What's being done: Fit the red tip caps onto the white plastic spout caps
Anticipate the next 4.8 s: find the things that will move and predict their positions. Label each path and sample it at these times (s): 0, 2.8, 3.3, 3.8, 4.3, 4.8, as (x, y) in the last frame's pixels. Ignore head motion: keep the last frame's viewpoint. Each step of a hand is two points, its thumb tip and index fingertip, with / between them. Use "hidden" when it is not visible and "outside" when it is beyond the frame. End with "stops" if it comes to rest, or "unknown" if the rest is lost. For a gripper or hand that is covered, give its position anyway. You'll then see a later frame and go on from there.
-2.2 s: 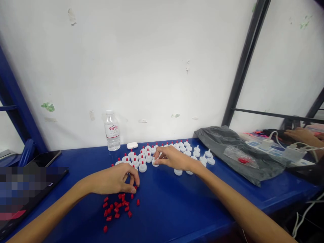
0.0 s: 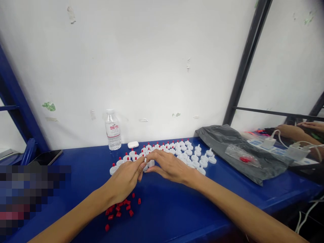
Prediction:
white spout cap: (150, 163) (146, 174) (157, 160) (153, 165) stops
left hand: (145, 163)/(144, 174) (139, 167)/(137, 178) (114, 173)/(113, 187) unknown
right hand: (147, 172)/(145, 163) (139, 177)/(141, 173) (156, 159)/(151, 159) (155, 160)/(154, 163) (140, 188)/(138, 185) (163, 143)/(165, 151)

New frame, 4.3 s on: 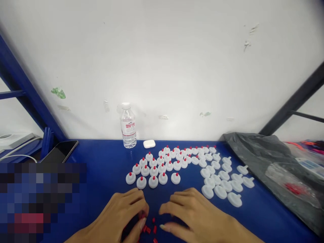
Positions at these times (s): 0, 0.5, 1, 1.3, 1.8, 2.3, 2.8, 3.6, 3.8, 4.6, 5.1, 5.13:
white spout cap: (208, 192) (208, 192) (208, 192) (208, 192) (198, 198) (165, 184) (166, 195) (167, 198) (166, 198) (161, 215) (130, 155) (128, 155)
red tip cap: hidden hidden hidden hidden hidden (156, 190) (155, 193) (154, 198) (154, 197) hidden hidden hidden
left hand: (140, 219)/(148, 222) (145, 242)/(153, 241) (151, 234)/(156, 242) (149, 228)/(160, 232) (149, 217)/(162, 213) (153, 189)/(162, 185) (158, 200)/(165, 196) (155, 197)/(157, 192) (154, 200)/(155, 199) (149, 212)/(154, 219) (122, 159)/(124, 156) (119, 159)/(122, 157)
right hand: (165, 223)/(162, 214) (193, 160)/(194, 168) (195, 158)/(195, 164) (202, 167)/(200, 168) (203, 196)/(202, 196) (161, 196)/(160, 180) (161, 214)/(160, 192) (166, 209)/(158, 190) (165, 211)/(156, 190) (159, 229)/(152, 206) (179, 177)/(171, 170) (181, 175)/(173, 169)

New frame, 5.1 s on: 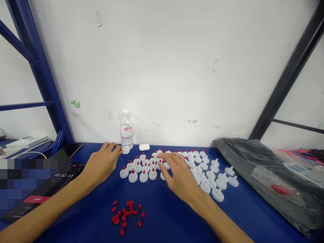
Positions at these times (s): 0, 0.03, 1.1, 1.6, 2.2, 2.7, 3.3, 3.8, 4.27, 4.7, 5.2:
white spout cap: (125, 150) (124, 151) (124, 163) stops
white spout cap: hidden hidden hidden hidden (191, 172) (174, 181) (167, 173) (155, 183) (154, 182) (152, 182) (152, 180)
left hand: (119, 153)/(121, 152) (116, 154)/(119, 153) (119, 154)/(126, 138) (134, 194)/(139, 196) (137, 207)/(140, 213) (136, 193)/(144, 196) (139, 185)/(147, 181) (139, 189)/(147, 183) (139, 189)/(147, 183) (140, 185)/(146, 179) (140, 184)/(145, 179)
right hand: (162, 165)/(156, 159) (164, 164)/(157, 158) (192, 145)/(191, 133) (185, 152)/(185, 154) (192, 164)/(194, 166) (168, 173)/(172, 174) (167, 180)/(168, 171) (156, 190)/(152, 179) (153, 190)/(151, 178) (151, 190)/(148, 177) (148, 193)/(145, 175)

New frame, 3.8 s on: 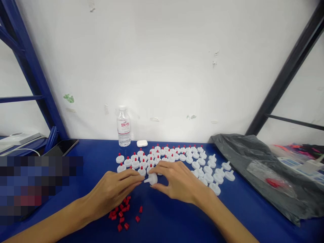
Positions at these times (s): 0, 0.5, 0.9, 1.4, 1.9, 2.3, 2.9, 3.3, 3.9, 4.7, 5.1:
white spout cap: (152, 179) (151, 178) (150, 178) (149, 176) (145, 179) (145, 180) (141, 183) (143, 175) (116, 148) (114, 160) (113, 161)
red tip cap: hidden hidden (140, 177) (138, 176) hidden hidden hidden hidden hidden hidden (112, 156)
white spout cap: hidden hidden hidden hidden hidden hidden hidden hidden (195, 165) (195, 166) (173, 175)
left hand: (136, 184)/(144, 178) (136, 185)/(145, 179) (137, 181)/(143, 175) (137, 180)/(142, 175) (134, 180)/(133, 192) (134, 179)/(136, 192) (135, 183)/(139, 195) (135, 173)/(135, 182) (109, 149)/(114, 147) (114, 156)/(113, 157) (130, 180)/(130, 186)
right hand: (153, 186)/(149, 174) (151, 185)/(148, 173) (148, 185)/(145, 173) (145, 188)/(142, 170) (142, 188)/(139, 174) (142, 187)/(139, 178) (146, 188)/(135, 188) (142, 183)/(136, 173) (188, 145)/(187, 148) (196, 161)/(197, 161) (171, 169)/(176, 171)

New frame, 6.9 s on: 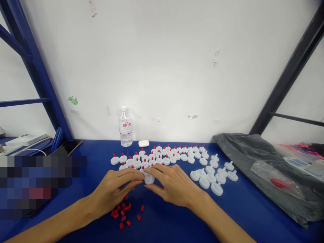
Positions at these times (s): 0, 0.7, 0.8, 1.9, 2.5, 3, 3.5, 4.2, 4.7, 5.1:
white spout cap: (149, 178) (141, 186) (141, 187) (150, 171) (172, 165) (175, 167) stops
red tip cap: (141, 185) (141, 195) (141, 195) (148, 176) hidden hidden (176, 162) stops
white spout cap: hidden hidden hidden hidden hidden hidden (191, 160) (159, 169) (151, 182) (149, 182)
left hand: (138, 182)/(146, 180) (141, 198)/(147, 167) (141, 200)/(149, 173) (140, 177)/(143, 160) (142, 202)/(146, 205) (144, 210)/(147, 214) (144, 196)/(146, 198) (143, 179)/(143, 177) (142, 181)/(143, 181) (142, 183)/(144, 183)
right hand: (147, 186)/(144, 172) (145, 191)/(138, 183) (143, 192)/(136, 184) (151, 178)/(147, 165) (171, 167)/(173, 160) (173, 160)/(174, 161) (193, 156)/(192, 157) (153, 177)/(155, 162) (139, 199)/(144, 175) (138, 199)/(142, 174)

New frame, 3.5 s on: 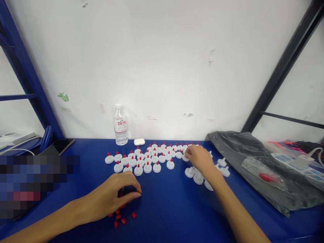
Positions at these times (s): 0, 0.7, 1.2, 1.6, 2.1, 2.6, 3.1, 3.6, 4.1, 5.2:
white spout cap: (186, 157) (155, 167) (146, 180) (144, 180) (144, 174) (139, 182) (135, 188) (135, 179) (188, 146) (177, 162)
red tip cap: hidden (137, 176) hidden hidden hidden hidden hidden (135, 186) (182, 143) (178, 158)
left hand: (139, 194)/(141, 196) (138, 177)/(138, 176) (137, 180)/(139, 180) (137, 181)/(140, 181) (136, 177)/(140, 178) (136, 187)/(145, 171) (135, 196)/(137, 188) (134, 183)/(141, 174) (135, 173)/(137, 179) (138, 197)/(139, 199)
right hand: (188, 154)/(187, 154) (148, 175)/(150, 160) (134, 197)/(139, 174) (133, 198)/(138, 173) (138, 186)/(138, 164) (133, 195)/(131, 169) (129, 204)/(127, 175) (135, 188)/(133, 182) (181, 145)/(182, 145) (199, 142)/(196, 133)

